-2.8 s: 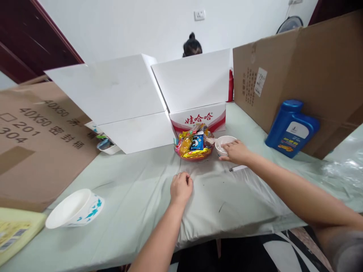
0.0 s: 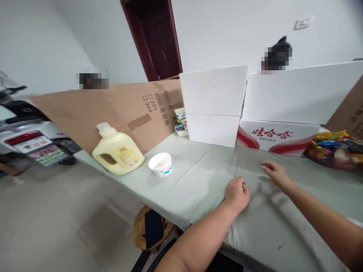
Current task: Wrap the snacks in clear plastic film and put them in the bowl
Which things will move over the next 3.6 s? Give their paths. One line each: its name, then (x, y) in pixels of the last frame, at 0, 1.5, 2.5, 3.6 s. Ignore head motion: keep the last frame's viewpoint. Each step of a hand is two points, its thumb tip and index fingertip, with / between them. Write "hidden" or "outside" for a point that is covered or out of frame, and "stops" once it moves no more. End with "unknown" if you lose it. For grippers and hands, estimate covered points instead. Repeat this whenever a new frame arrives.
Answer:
white paper bowl with teal print: (161, 165) (216, 171) (214, 168) (267, 164)
white container of snack packets: (181, 127) (181, 126) (164, 156) (208, 171)
left hand: (245, 189)/(246, 186) (184, 136)/(184, 130) (160, 173)/(161, 168) (198, 188)/(196, 189)
right hand: (263, 167)/(260, 164) (225, 179)/(221, 177) (224, 180)/(220, 178) (265, 177)/(262, 169)

